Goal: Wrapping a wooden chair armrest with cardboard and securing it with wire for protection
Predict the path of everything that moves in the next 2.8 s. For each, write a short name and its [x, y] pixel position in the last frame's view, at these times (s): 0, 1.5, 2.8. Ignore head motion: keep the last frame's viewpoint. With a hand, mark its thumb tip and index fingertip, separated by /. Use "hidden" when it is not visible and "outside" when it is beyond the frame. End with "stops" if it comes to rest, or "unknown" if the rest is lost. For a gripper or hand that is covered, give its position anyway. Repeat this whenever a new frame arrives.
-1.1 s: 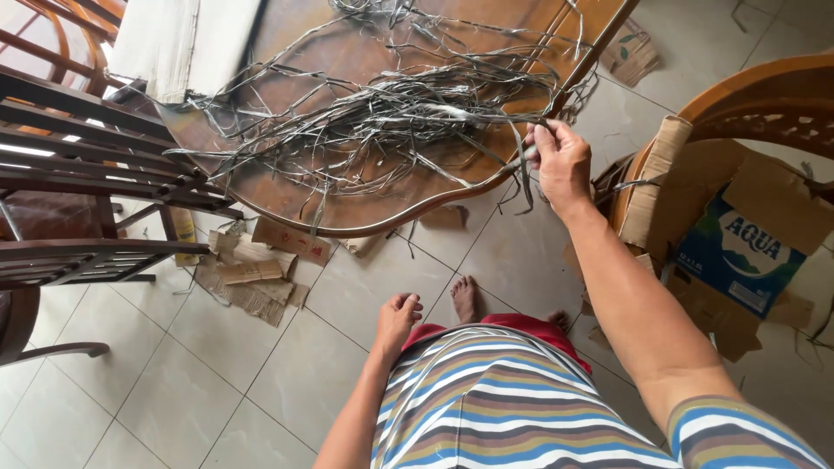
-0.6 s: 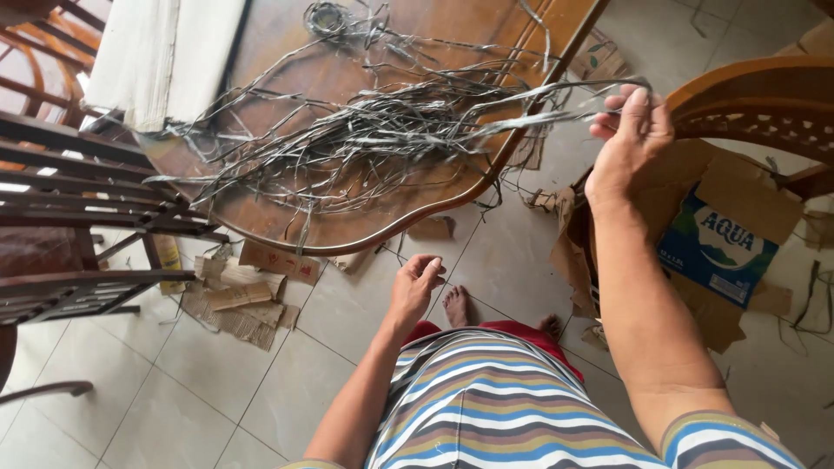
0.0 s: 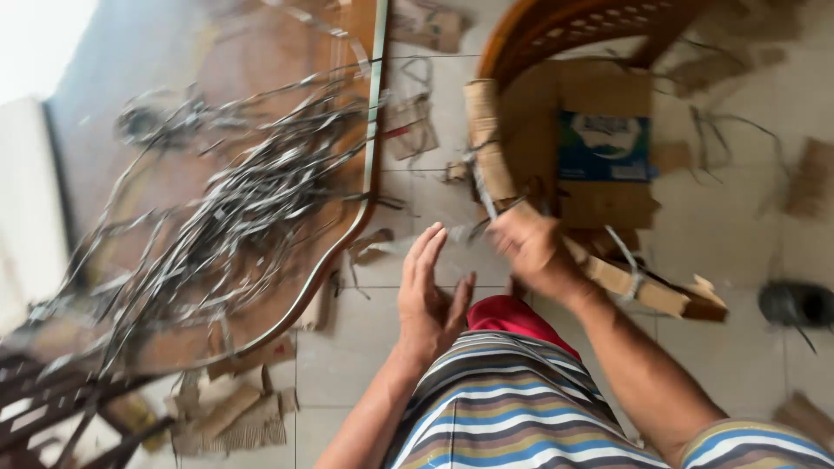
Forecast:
dark gray tying strand: [472, 232] [829, 290] [726, 124]
left hand: [466, 275]/[445, 236] [804, 262]/[797, 268] [725, 127]/[719, 140]
right hand: [500, 226]/[498, 232] outside outside

